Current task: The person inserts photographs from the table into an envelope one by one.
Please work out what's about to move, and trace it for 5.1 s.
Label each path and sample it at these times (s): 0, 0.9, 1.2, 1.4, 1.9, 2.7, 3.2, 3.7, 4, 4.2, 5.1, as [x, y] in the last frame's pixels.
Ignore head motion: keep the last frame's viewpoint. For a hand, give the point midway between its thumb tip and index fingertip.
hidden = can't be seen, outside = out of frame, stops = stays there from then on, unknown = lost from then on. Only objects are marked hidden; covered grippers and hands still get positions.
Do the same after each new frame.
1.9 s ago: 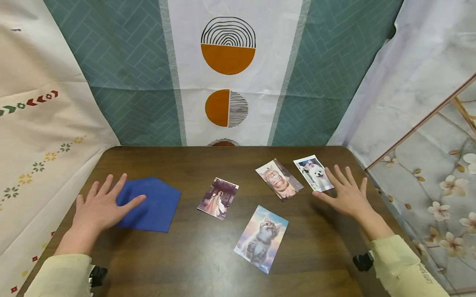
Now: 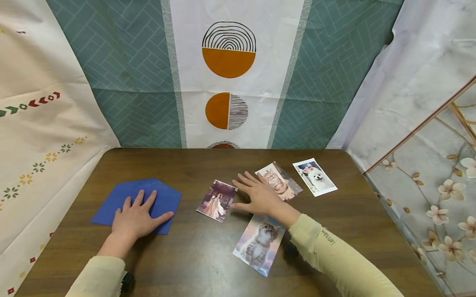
blue envelope: [139, 205] [149, 200] [151, 198] [151, 198] [151, 197] [151, 197] [151, 196] [152, 196] [151, 196] [151, 196] [162, 192]
photo of a woman in a long dress: [217, 200] [218, 200] [221, 203] [223, 203] [226, 202] stops
right hand: [230, 194] [223, 200] [225, 202] [227, 201] [231, 195] [233, 188] [234, 190] [234, 189] [235, 189] [236, 190] [236, 183]

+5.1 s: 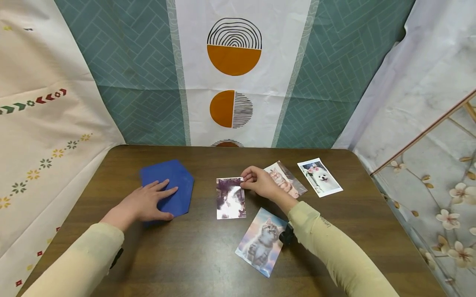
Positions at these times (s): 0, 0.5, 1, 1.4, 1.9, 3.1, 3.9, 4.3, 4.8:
photo of a woman in a long dress: [231, 198] [235, 194] [237, 191] [239, 191] [241, 189] stops
left hand: [173, 203] [167, 196] [167, 196] [163, 195] [159, 196] [161, 194] [161, 193] [160, 191] [155, 190]
right hand: [239, 182] [244, 178] [248, 175] [249, 174] [252, 172] stops

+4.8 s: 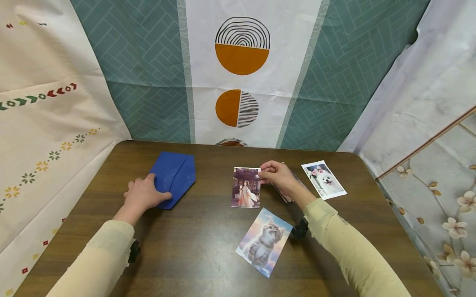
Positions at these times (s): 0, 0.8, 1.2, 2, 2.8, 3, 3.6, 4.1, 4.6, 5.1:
blue envelope: [170, 178] [169, 179] [169, 178] [169, 177] [171, 174] [172, 174] [173, 172] [186, 167] [201, 163] [207, 162]
photo of a woman in a long dress: [246, 187] [246, 188] [245, 189] [246, 190] [246, 190] [246, 190] [246, 191] [240, 188] [238, 180] [237, 177]
left hand: [159, 186] [158, 186] [157, 187] [156, 185] [160, 180] [162, 179] [164, 175] [178, 170] [195, 167] [201, 167]
right hand: [257, 172] [257, 173] [255, 173] [256, 175] [257, 174] [257, 174] [256, 175] [251, 172] [251, 167] [250, 163]

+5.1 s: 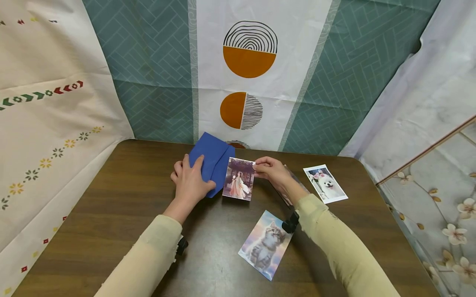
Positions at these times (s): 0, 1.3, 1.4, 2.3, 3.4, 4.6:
blue envelope: [210, 163] [221, 164] [221, 164] [222, 164] hidden [225, 164]
photo of a woman in a long dress: [239, 179] [235, 171] [235, 171] [234, 169] [232, 166] [233, 165]
left hand: [205, 168] [219, 168] stops
right hand: [253, 166] [244, 160] [244, 159] [240, 157] [237, 153] [239, 149]

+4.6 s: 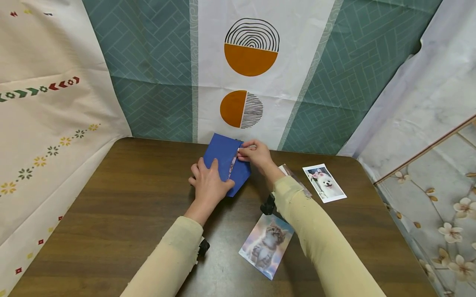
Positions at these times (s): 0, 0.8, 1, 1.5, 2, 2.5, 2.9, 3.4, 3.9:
pastel photo of a gray kitten: [267, 244] [267, 244] [267, 244] [267, 244] [267, 244] [267, 244] [267, 244] [268, 244] [265, 232]
right hand: [239, 148] [240, 147] [239, 147] [248, 148] [263, 165] [267, 194] [269, 218] [267, 225] [256, 215]

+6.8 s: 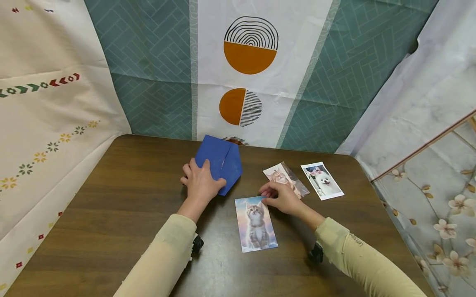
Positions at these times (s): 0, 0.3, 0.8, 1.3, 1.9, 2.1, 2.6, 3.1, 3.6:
pastel photo of a gray kitten: [256, 224] [253, 220] [251, 205] [246, 192] [239, 182] [239, 180] [239, 173] [236, 172] [235, 172]
right hand: [259, 197] [259, 192] [263, 179] [259, 168] [251, 161] [250, 159] [252, 154] [247, 152] [242, 151]

